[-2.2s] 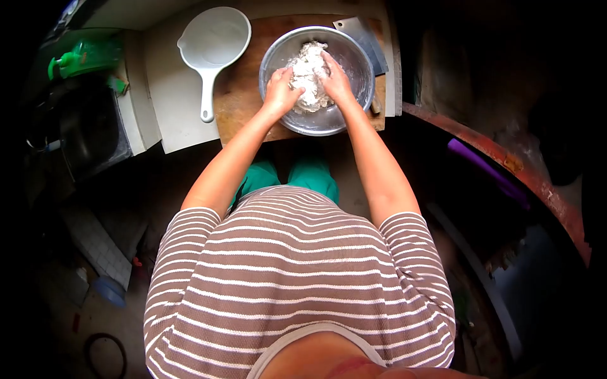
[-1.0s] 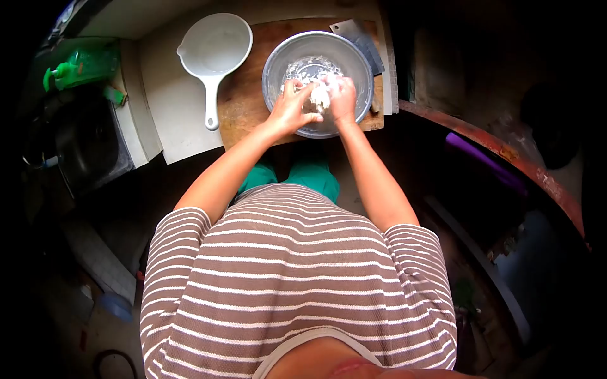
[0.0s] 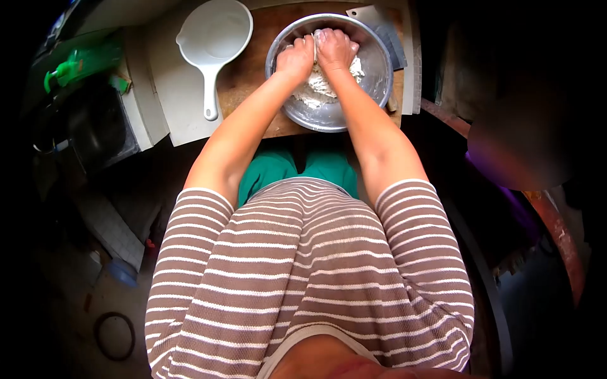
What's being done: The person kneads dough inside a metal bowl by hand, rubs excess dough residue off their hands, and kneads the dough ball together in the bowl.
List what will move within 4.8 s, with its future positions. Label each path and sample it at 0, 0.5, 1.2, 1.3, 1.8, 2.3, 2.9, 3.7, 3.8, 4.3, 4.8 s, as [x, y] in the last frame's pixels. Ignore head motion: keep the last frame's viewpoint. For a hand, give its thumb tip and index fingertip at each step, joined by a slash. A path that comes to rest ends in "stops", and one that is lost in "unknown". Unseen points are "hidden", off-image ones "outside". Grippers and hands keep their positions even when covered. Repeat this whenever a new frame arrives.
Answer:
white dough: [321, 71] [324, 87] [327, 69] [327, 71] [324, 102] [325, 88] [322, 54] [322, 71] [321, 68] [325, 72] [328, 91]
left hand: [308, 53]/[306, 38] [315, 101]/[310, 76] [309, 57]/[308, 49] [309, 61]/[310, 49] [312, 110]/[310, 99] [308, 88]/[311, 84] [309, 70]/[302, 62] [332, 86]/[331, 83] [330, 84]/[328, 79] [316, 82]/[310, 63] [334, 110]/[329, 79]
right hand: [320, 33]/[323, 36] [320, 90]/[325, 78] [323, 37]/[325, 43] [322, 40]/[325, 44] [329, 115]/[330, 93] [329, 93]/[326, 86] [335, 75]/[338, 38] [331, 48]/[333, 44] [329, 45]/[332, 41] [337, 43]/[344, 39] [329, 70]/[336, 70]

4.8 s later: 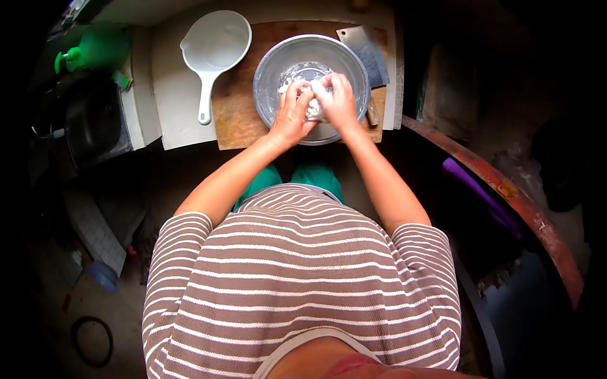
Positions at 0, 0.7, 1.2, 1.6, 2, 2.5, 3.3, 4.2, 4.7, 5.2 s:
white dough: [313, 102] [305, 87] [308, 99] [305, 101] [307, 88] [305, 107] [312, 95] [320, 81] [320, 81] [319, 85]
left hand: [318, 120]/[314, 91] [297, 74]/[298, 58] [312, 108]/[307, 83] [298, 113]/[298, 90] [300, 79]/[302, 68] [300, 112]/[299, 97] [302, 82]/[306, 78] [307, 127]/[313, 121] [298, 126]/[305, 121] [296, 106]/[297, 93]
right hand: [315, 83]/[322, 84] [303, 57]/[304, 56] [315, 81]/[316, 75] [303, 94]/[304, 88] [308, 58]/[311, 65] [314, 101]/[307, 88] [319, 97]/[316, 80] [312, 93]/[311, 81] [303, 95]/[299, 88] [330, 85]/[339, 71]

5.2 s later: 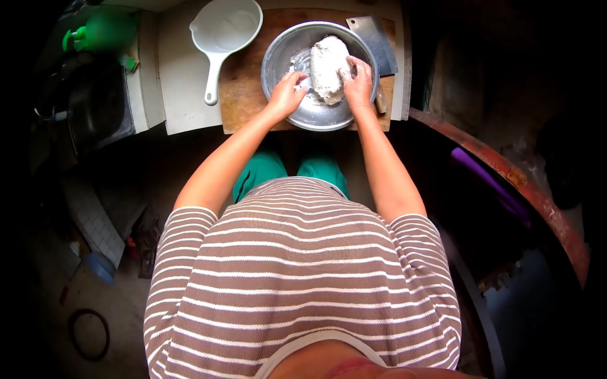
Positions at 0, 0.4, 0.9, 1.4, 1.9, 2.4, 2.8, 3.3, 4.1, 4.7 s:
white dough: [329, 69] [319, 76] [312, 71] [313, 73] [317, 86] [310, 67] [314, 68] [318, 83] [320, 71] [320, 92]
left hand: [305, 89]/[307, 77] [319, 82]/[303, 63] [315, 71]/[300, 46] [314, 60]/[306, 48] [317, 111]/[312, 78] [304, 66]/[307, 50] [309, 58]/[304, 47] [311, 98]/[311, 75] [317, 61]/[317, 49] [310, 104]/[313, 93]
right hand: [340, 70]/[349, 57] [321, 78]/[333, 71] [310, 55]/[317, 42] [315, 42]/[317, 39] [316, 82]/[319, 72] [309, 51]/[312, 50] [311, 37]/[315, 37] [315, 80]/[318, 73] [323, 42]/[325, 45] [326, 97]/[325, 92]

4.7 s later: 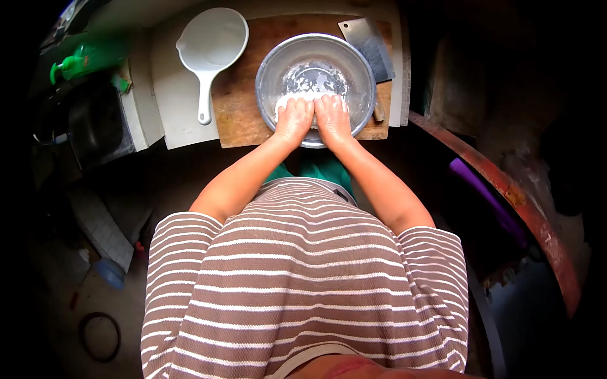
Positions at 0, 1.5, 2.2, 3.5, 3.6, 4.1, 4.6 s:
white dough: [312, 106] [301, 81] [303, 108] [305, 111] [309, 111] [304, 92] [306, 95]
round metal bowl: [316, 90] [299, 95] [304, 95] stops
left hand: [304, 117]/[306, 107] [300, 79]/[291, 65] [315, 132]/[300, 97] [310, 123]/[301, 97] [304, 127]/[301, 103] [295, 96]/[297, 76] [302, 92]/[296, 72]
right hand: [319, 111]/[318, 106] [297, 68]/[302, 57] [300, 101]/[305, 96] [306, 96]/[309, 92] [304, 104]/[308, 100] [299, 68]/[302, 71] [301, 72]/[302, 71]

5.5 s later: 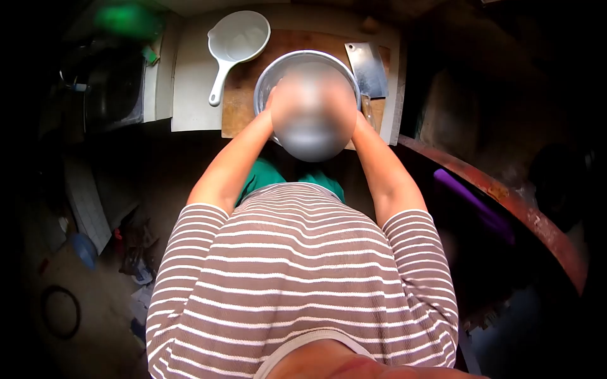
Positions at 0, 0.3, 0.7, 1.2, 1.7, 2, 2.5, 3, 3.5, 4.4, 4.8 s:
left hand: [303, 104]/[301, 86] [303, 93]/[304, 89] [298, 72]/[297, 90] [308, 74]/[305, 79] [289, 58]/[293, 75] [297, 75]/[307, 75] [300, 89]/[319, 95] [288, 62]/[318, 72] [290, 80]/[311, 80] [301, 120]/[319, 110] [315, 109]/[329, 94]
right hand: [321, 95]/[319, 86] [329, 95]/[316, 87] [294, 109]/[290, 92] [286, 98]/[282, 84] [278, 101]/[279, 91] [281, 111]/[276, 96] [323, 60]/[311, 66] [297, 81]/[290, 71] [341, 67]/[335, 61] [349, 84]/[332, 98] [347, 75]/[324, 74]

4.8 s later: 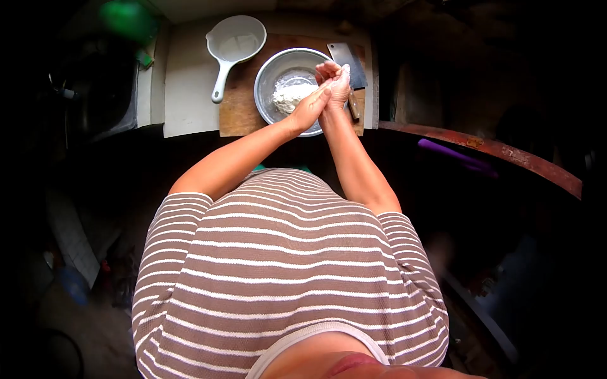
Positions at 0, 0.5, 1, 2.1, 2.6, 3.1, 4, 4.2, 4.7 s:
white dough: [296, 97] [296, 97] [296, 97] [296, 97] [296, 97] [296, 97] [307, 84] [277, 89] [296, 77]
left hand: [331, 90]/[335, 80] [307, 58]/[311, 61] [293, 68]/[308, 76] [304, 69]/[315, 74] [309, 76]/[313, 70] [289, 65]/[309, 69] [261, 79]/[258, 68] [263, 74]/[261, 64] [266, 72]/[263, 60]
right hand: [346, 65]/[328, 65] [319, 79]/[313, 67] [302, 78]/[328, 70] [315, 70]/[303, 64] [316, 75]/[306, 67] [300, 81]/[303, 69] [301, 73]/[321, 65] [274, 89]/[287, 68] [296, 86]/[295, 66]

